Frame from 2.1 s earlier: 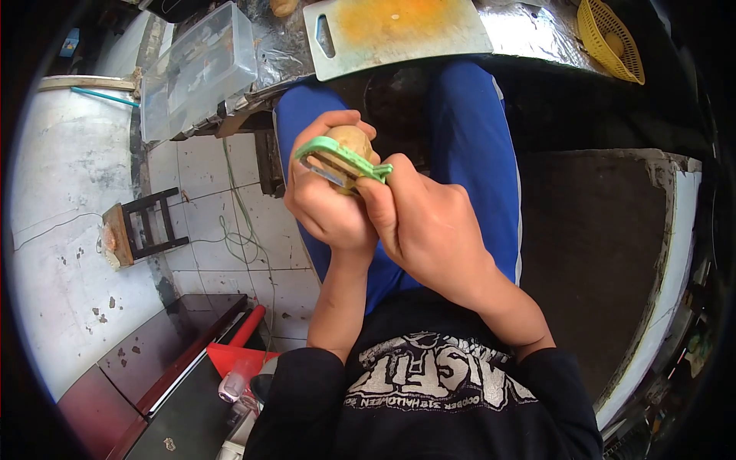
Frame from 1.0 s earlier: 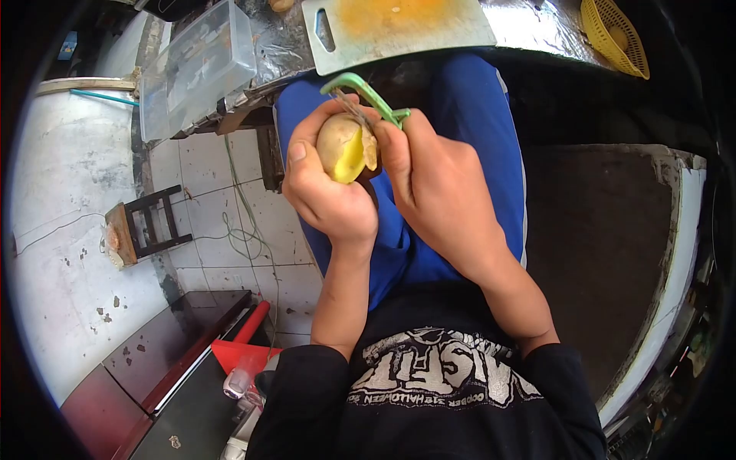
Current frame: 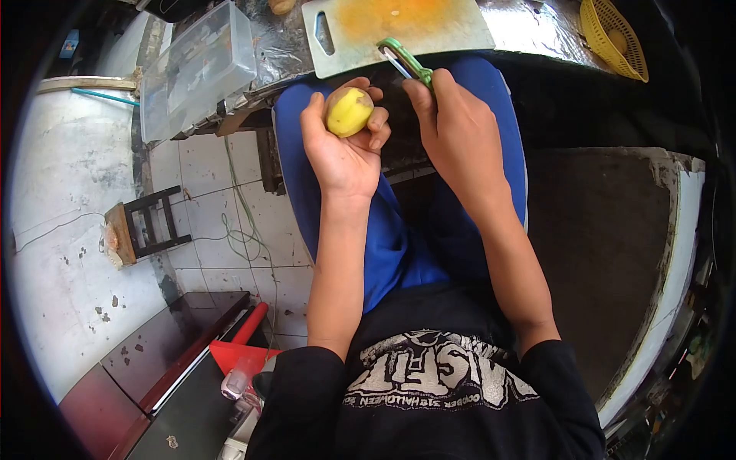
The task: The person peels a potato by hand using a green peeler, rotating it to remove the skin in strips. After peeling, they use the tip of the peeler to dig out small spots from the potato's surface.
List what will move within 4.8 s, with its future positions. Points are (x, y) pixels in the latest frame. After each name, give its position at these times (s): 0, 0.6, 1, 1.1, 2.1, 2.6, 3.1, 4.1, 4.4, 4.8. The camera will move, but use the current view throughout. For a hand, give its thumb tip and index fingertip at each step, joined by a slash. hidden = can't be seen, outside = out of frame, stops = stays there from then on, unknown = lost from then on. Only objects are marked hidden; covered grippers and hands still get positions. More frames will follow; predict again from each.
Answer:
potato: (348, 112) (344, 119) (332, 120) (335, 119) (333, 120) (358, 109) (363, 109) (366, 117) (359, 123) (337, 129)
green vegetable peeler: (409, 64) (356, 93) (355, 101) (356, 95) (357, 81) (389, 74) (432, 53) (363, 122) (363, 115) (345, 107)
left hand: (318, 95)/(366, 78) (313, 109)/(345, 89) (305, 108)/(335, 86) (303, 110)/(332, 87) (299, 111)/(335, 88) (322, 95)/(366, 78) (318, 93)/(368, 83) (331, 108)/(374, 101) (328, 109)/(370, 98) (302, 112)/(336, 106)
right hand: (409, 90)/(435, 104) (364, 119)/(392, 133) (358, 122)/(385, 139) (360, 116)/(386, 135) (364, 104)/(386, 128) (371, 95)/(396, 107) (405, 79)/(431, 83) (379, 136)/(409, 141) (380, 130)/(408, 140) (363, 122)/(394, 135)

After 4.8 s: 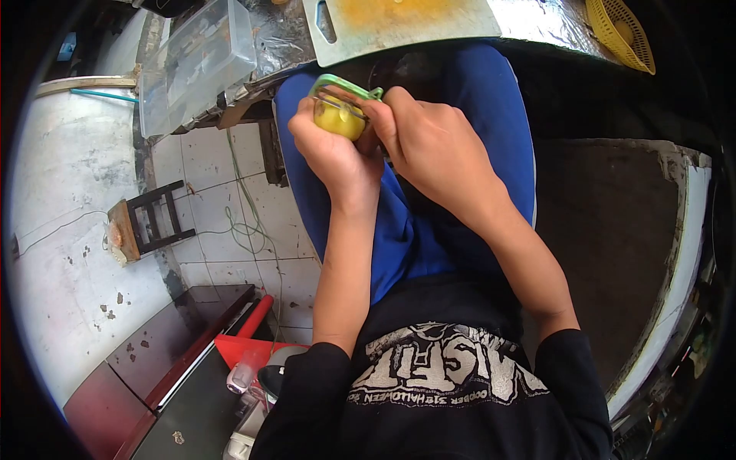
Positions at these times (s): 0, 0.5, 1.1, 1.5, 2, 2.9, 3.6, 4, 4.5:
potato: (340, 117) (352, 126) (361, 105) (354, 106) (377, 109) (363, 116) (348, 116) (362, 118) (367, 120)
green vegetable peeler: (348, 94) (353, 84) (409, 45) (373, 82) (387, 60) (377, 81) (357, 102) (367, 78) (433, 49)
left hand: (304, 100)/(339, 94) (311, 101)/(354, 91) (335, 81)/(375, 74) (330, 80)/(363, 83) (362, 85)/(388, 90) (345, 85)/(370, 88) (328, 88)/(361, 89) (339, 86)/(376, 87) (347, 88)/(381, 70)
right hand: (367, 110)/(399, 123) (374, 102)/(406, 116) (401, 68)/(434, 85) (382, 96)/(411, 106) (392, 77)/(426, 93) (381, 95)/(402, 110) (367, 114)/(397, 124) (375, 95)/(405, 110) (419, 63)/(447, 87)

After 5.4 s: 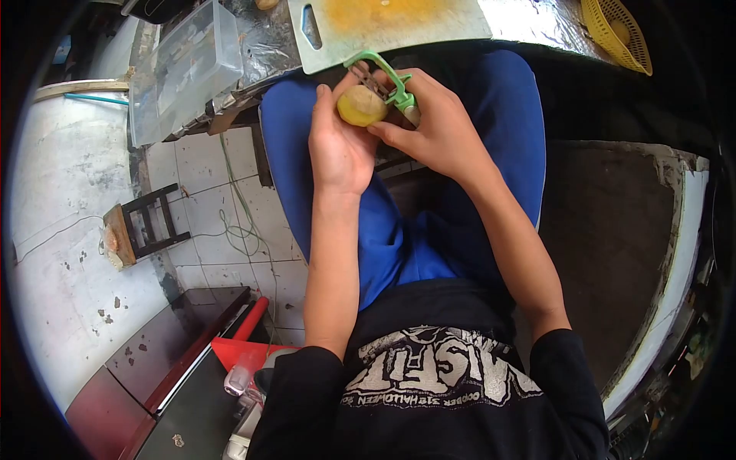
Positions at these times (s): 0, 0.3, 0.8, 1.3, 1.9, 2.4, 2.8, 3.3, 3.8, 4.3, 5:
potato: (360, 106) (365, 113) (357, 115) (350, 117) (346, 114) (332, 111) (350, 110) (338, 103) (342, 106) (345, 104) (342, 100)
green vegetable peeler: (389, 80) (392, 77) (362, 116) (352, 103) (351, 86) (356, 82) (363, 67) (401, 55) (348, 81) (366, 67) (354, 104)
left hand: (316, 87)/(362, 67) (333, 92)/(380, 87) (326, 103)/(372, 91) (323, 106)/(359, 86) (316, 102)/(347, 87) (307, 104)/(337, 84) (313, 100)/(356, 85) (305, 93)/(347, 77) (315, 99)/(341, 79) (314, 97)/(350, 78) (315, 95)/(345, 76)
right hand: (378, 126)/(385, 83) (391, 113)/(401, 100) (370, 127)/(401, 128) (362, 115)/(396, 124) (362, 103)/(394, 120) (362, 98)/(394, 118) (373, 84)/(399, 106) (407, 71)/(421, 86) (356, 100)/(386, 121) (371, 82)/(395, 105) (365, 112)/(393, 127)

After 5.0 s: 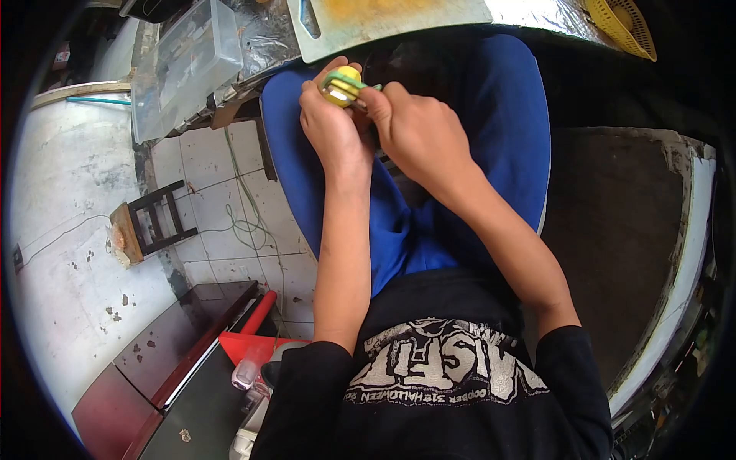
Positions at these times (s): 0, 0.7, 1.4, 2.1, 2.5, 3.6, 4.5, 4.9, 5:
potato: (342, 86) (334, 94) (349, 94) (361, 107) (353, 92) (338, 92) (342, 90) (358, 89) (363, 91)
green vegetable peeler: (353, 90) (344, 79) (370, 50) (373, 75) (378, 55) (389, 39) (432, 39) (372, 88) (366, 94)
left hand: (313, 82)/(343, 63) (312, 91)/(340, 69) (325, 88)/(359, 72) (308, 65)/(367, 90) (321, 66)/(359, 70) (303, 79)/(338, 67) (319, 74)/(352, 68) (331, 73)/(365, 70) (338, 76)/(366, 70)
right hand: (364, 96)/(393, 112) (351, 89)/(381, 110) (373, 63)/(403, 89) (356, 103)/(385, 94) (383, 75)/(392, 90) (393, 53)/(406, 77) (418, 55)/(455, 73) (380, 95)/(412, 111) (371, 104)/(409, 118)

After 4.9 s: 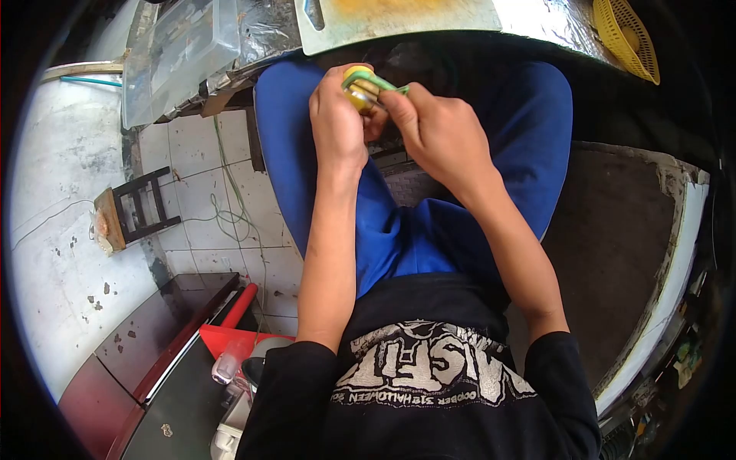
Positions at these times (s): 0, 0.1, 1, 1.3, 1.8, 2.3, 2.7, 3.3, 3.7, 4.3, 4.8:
potato: (360, 87) (364, 90) (370, 93) (359, 93) (354, 93) (366, 98) (353, 98) (355, 97) (343, 93) (379, 91) (376, 94)
green vegetable peeler: (376, 87) (369, 93) (405, 56) (376, 92) (368, 94) (374, 66) (435, 41) (395, 49) (442, 47) (396, 61) (399, 63)
left hand: (334, 68)/(369, 68) (340, 72)/(370, 68) (340, 69)/(380, 78) (309, 64)/(371, 74) (324, 74)/(369, 72) (342, 75)/(372, 83) (328, 77)/(368, 77) (333, 79)/(368, 79) (320, 74)/(358, 70) (364, 70)/(395, 81) (355, 81)/(388, 85)
right hand: (384, 95)/(414, 114) (373, 105)/(409, 121) (410, 66)/(431, 92) (385, 99)/(416, 120) (375, 103)/(408, 121) (377, 81)/(410, 105) (429, 45)/(444, 76) (396, 61)/(421, 85) (412, 64)/(456, 88) (384, 80)/(418, 97) (406, 75)/(425, 95)

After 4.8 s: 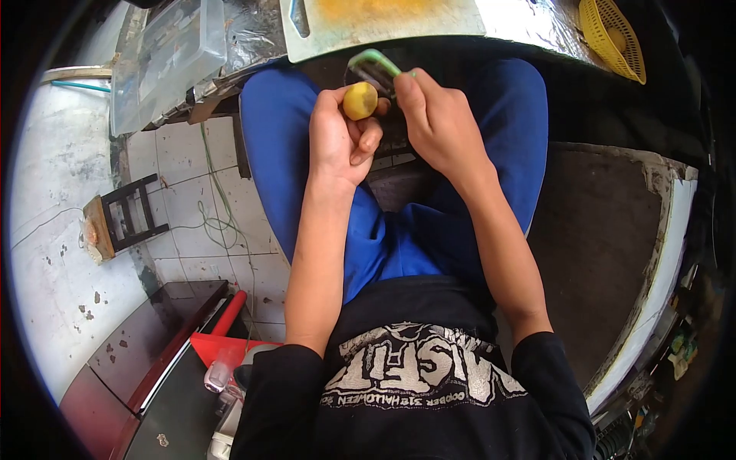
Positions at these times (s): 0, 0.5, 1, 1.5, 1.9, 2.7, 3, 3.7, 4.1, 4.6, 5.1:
potato: (360, 101) (350, 95) (347, 95) (356, 94) (355, 90) (351, 98) (341, 88) (344, 100) (372, 111) (366, 89) (361, 97)
green vegetable peeler: (382, 70) (354, 102) (357, 82) (380, 52) (372, 78) (392, 49) (412, 58) (356, 80) (399, 38) (392, 78) (399, 71)
left hand: (340, 88)/(372, 92) (340, 83)/(361, 87) (319, 84)/(353, 90) (330, 78)/(364, 82) (325, 75)/(362, 86) (335, 85)/(358, 98) (316, 67)/(356, 76) (311, 76)/(349, 79) (348, 77)/(387, 101) (324, 69)/(375, 67) (329, 71)/(376, 73)
right hand: (389, 82)/(409, 101) (363, 111)/(399, 118) (359, 95)/(396, 110) (383, 66)/(405, 89) (384, 86)/(408, 108) (385, 68)/(420, 88) (401, 67)/(434, 93) (356, 96)/(388, 111) (392, 56)/(420, 83) (363, 119)/(410, 111) (375, 99)/(372, 97)

